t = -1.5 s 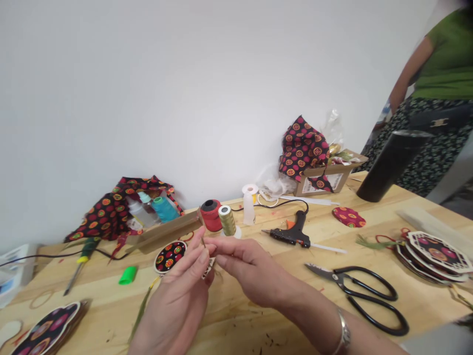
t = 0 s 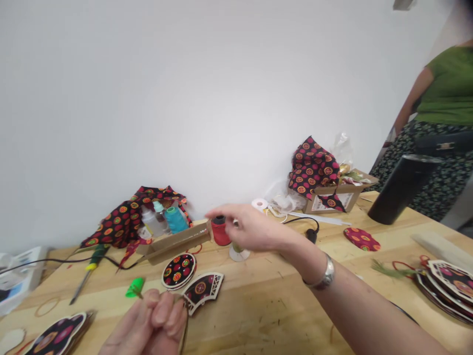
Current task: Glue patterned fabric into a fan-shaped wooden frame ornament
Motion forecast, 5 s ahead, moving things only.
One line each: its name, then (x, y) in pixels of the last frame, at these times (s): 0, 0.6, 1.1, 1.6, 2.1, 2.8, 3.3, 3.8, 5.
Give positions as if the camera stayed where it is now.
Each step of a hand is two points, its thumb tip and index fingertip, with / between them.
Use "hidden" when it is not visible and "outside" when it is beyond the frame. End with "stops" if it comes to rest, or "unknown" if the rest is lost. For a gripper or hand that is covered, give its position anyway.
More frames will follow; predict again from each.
olive green thread bundle: hidden hidden hidden (141, 324) (223, 316) (250, 326) (260, 305) (254, 326) outside
right hand: (229, 226)/(204, 218) (218, 213)/(217, 220) (242, 136)/(241, 144) outside (240, 314)/(234, 304) (255, 313)/(262, 334) (265, 281)/(274, 293) (259, 295)/(266, 311) unknown

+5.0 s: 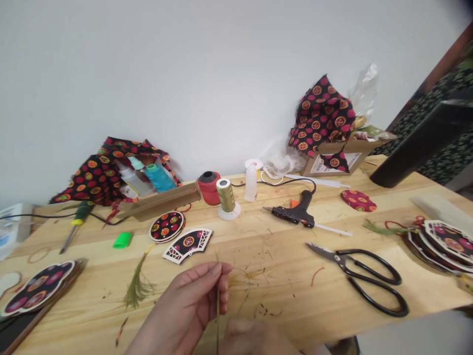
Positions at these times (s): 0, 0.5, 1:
olive green thread bundle: (218, 301) (211, 312) (214, 287)
left hand: (230, 269)/(231, 270) (231, 271)/(227, 279) (227, 285)/(227, 296)

